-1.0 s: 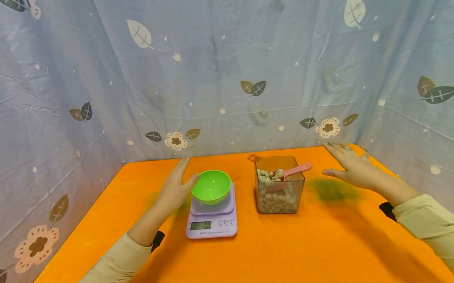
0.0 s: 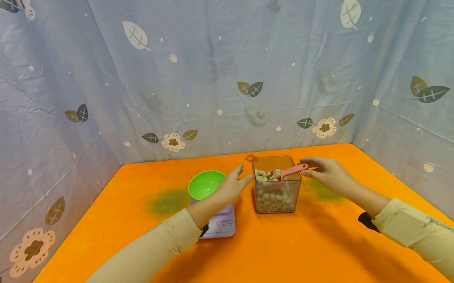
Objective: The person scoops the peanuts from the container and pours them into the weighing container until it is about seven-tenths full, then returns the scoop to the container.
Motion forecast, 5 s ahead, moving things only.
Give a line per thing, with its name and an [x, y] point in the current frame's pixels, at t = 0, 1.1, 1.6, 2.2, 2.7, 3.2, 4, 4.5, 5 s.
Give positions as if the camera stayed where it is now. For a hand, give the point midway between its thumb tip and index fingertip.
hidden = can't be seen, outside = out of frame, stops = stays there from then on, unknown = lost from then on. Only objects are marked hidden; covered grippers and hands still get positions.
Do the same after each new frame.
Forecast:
pink plastic scoop: [286, 171] [278, 166] [280, 164] [288, 161] [293, 156] [283, 150] [261, 153] [250, 158] [241, 159]
left hand: [249, 169] [258, 168] [257, 168] [257, 168] [256, 167] [237, 165] [198, 168] [189, 176] [191, 186]
right hand: [303, 167] [285, 161] [293, 157] [307, 154] [316, 148] [307, 142] [282, 145] [271, 148] [258, 149]

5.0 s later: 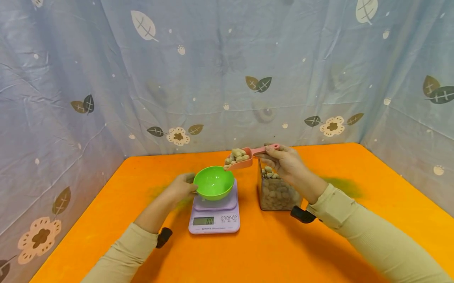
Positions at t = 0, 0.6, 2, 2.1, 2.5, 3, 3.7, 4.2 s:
pink plastic scoop: [248, 156] [237, 159] [306, 152] [305, 154] [298, 158] [291, 164] [283, 164] [292, 162]
left hand: [196, 182] [196, 181] [222, 165] [229, 166] [251, 171] [266, 171] stops
right hand: [266, 146] [246, 150] [328, 141] [327, 141] [307, 148] [289, 158] [298, 153] [313, 151]

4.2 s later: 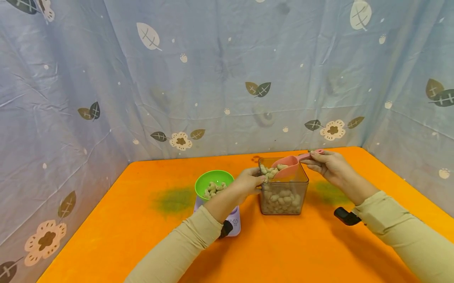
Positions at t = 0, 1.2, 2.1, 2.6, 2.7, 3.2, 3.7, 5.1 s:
pink plastic scoop: [292, 164] [290, 151] [268, 152] [256, 156] [255, 156] [244, 161] [240, 162] [298, 150]
left hand: [266, 173] [249, 170] [210, 167] [198, 173] [198, 176] [198, 182] [198, 183] [203, 168]
right hand: [312, 153] [313, 141] [288, 142] [277, 144] [274, 145] [260, 150] [250, 148] [320, 135]

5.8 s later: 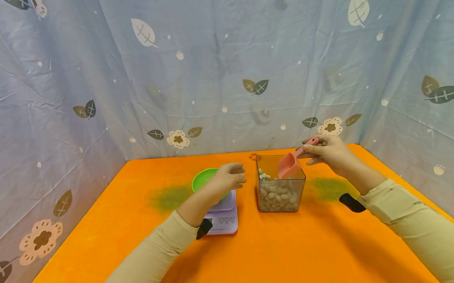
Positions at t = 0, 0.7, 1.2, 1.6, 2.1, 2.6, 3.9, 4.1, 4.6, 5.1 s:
pink plastic scoop: [293, 161] [281, 170] [282, 165] [287, 162] [295, 157] [298, 152] [257, 146] [252, 150] [243, 158] [238, 157]
left hand: [245, 171] [262, 170] [263, 169] [262, 170] [262, 169] [262, 169] [198, 165] [195, 170] [195, 183] [195, 183]
right hand: [304, 147] [287, 159] [295, 153] [304, 151] [315, 146] [319, 140] [276, 135] [270, 137] [257, 146] [248, 143]

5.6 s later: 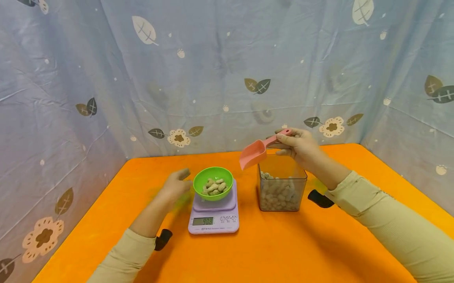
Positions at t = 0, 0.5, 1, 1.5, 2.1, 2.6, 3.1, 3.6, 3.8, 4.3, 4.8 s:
pink plastic scoop: [260, 150] [291, 145] [301, 155] [294, 163] [287, 169] [284, 166] [290, 163] [283, 166] [292, 164] [280, 171] [282, 165]
left hand: [190, 176] [200, 169] [232, 172] [257, 170] [264, 169] stops
right hand: [278, 135] [311, 131] [315, 139] [303, 151] [295, 156] [296, 155] [308, 152] [299, 153] [299, 154] [288, 159] [297, 153]

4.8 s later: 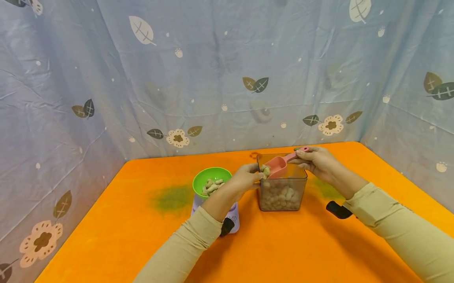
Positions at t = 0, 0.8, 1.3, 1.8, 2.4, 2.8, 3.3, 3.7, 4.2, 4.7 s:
pink plastic scoop: [282, 164] [294, 156] [289, 148] [269, 146] [252, 153] [241, 159] [236, 156] [249, 152] [277, 146] [291, 159]
left hand: [266, 170] [263, 168] [241, 166] [208, 162] [194, 174] [195, 181] [195, 182] [194, 181] [189, 173] [219, 169]
right hand: [296, 152] [314, 145] [309, 137] [288, 135] [269, 141] [255, 147] [248, 143] [264, 139] [296, 132] [303, 146]

